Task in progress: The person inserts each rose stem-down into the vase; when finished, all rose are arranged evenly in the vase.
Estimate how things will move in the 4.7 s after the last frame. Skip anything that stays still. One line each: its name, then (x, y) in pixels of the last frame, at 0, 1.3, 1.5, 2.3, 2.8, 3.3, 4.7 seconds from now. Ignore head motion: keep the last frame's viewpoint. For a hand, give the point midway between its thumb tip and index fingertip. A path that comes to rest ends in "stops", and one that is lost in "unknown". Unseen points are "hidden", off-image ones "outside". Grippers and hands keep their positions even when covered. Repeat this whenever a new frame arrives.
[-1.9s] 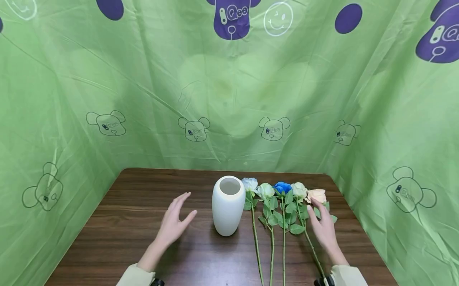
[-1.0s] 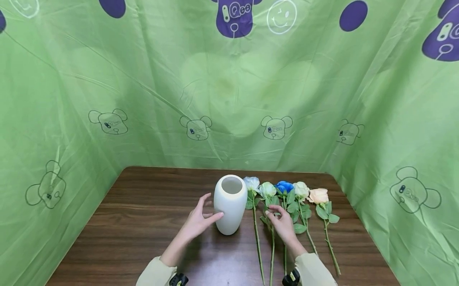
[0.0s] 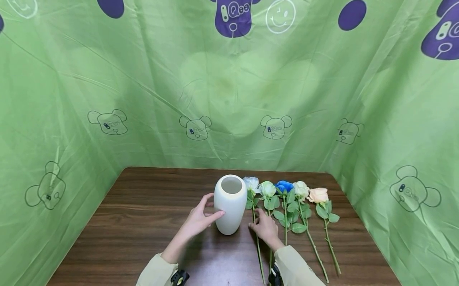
pale blue-white rose: (251, 184) (261, 167) (267, 163) (306, 135) (343, 114) (325, 97) (223, 137)
right hand: (252, 218) (263, 210) (266, 208) (287, 184) (301, 157) (283, 146) (233, 184)

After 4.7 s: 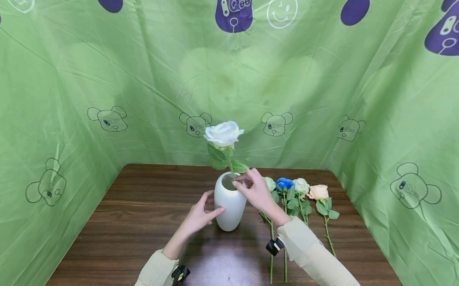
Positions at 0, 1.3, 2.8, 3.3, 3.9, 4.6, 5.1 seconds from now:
pale blue-white rose: (224, 134) (216, 154) stops
pale green rose: (269, 184) (269, 184) (266, 185) (258, 184) (262, 156) (293, 105) (316, 81)
right hand: (233, 181) (262, 193) (270, 220) (264, 218) (265, 200) (280, 158) (284, 134)

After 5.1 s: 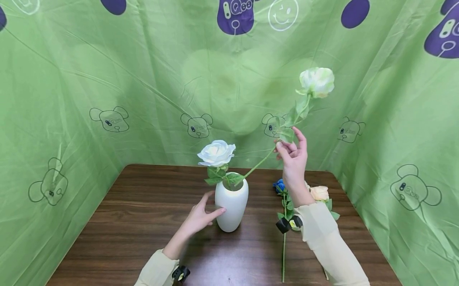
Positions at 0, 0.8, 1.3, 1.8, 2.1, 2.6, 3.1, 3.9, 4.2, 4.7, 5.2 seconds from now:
pale green rose: (316, 83) (231, 110) (232, 126) (228, 140) (231, 142) stops
right hand: (285, 135) (239, 167) (242, 167) (235, 179) (236, 181) (255, 173) (269, 190) (290, 209) (288, 214) (284, 215) (284, 213)

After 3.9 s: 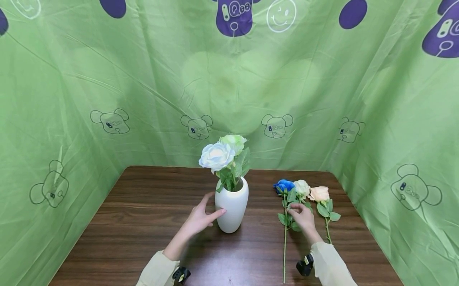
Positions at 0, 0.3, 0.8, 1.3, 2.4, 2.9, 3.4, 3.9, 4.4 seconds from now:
deep blue rose: (285, 187) (285, 187) (284, 187) (283, 186) (298, 153) (315, 134) (348, 119) (341, 108) (274, 115)
right hand: (290, 210) (289, 215) (285, 216) (285, 214) (291, 188) (300, 176) (312, 151) (298, 143) (253, 161)

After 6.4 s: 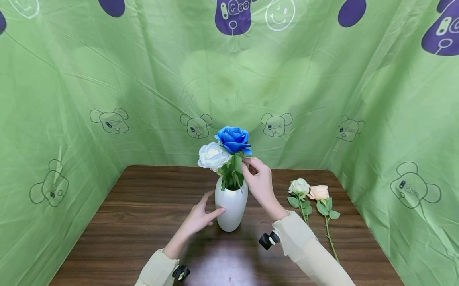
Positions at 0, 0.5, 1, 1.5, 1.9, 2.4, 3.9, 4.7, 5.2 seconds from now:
deep blue rose: (234, 140) (236, 141) (231, 150) stops
right hand: (238, 163) (234, 161) (233, 171) (242, 170) (259, 179) (275, 194) (302, 212) (302, 217) (298, 217)

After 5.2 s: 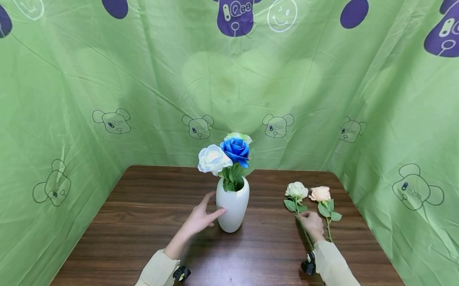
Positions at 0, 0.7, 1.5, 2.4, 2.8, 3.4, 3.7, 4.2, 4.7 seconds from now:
cream white rose: (296, 191) (290, 171) (300, 145) (352, 118) (327, 105) (279, 133) (262, 138) (266, 148) (261, 156)
right hand: (299, 218) (290, 201) (288, 184) (308, 149) (287, 145) (249, 169) (241, 175) (248, 171) (248, 176)

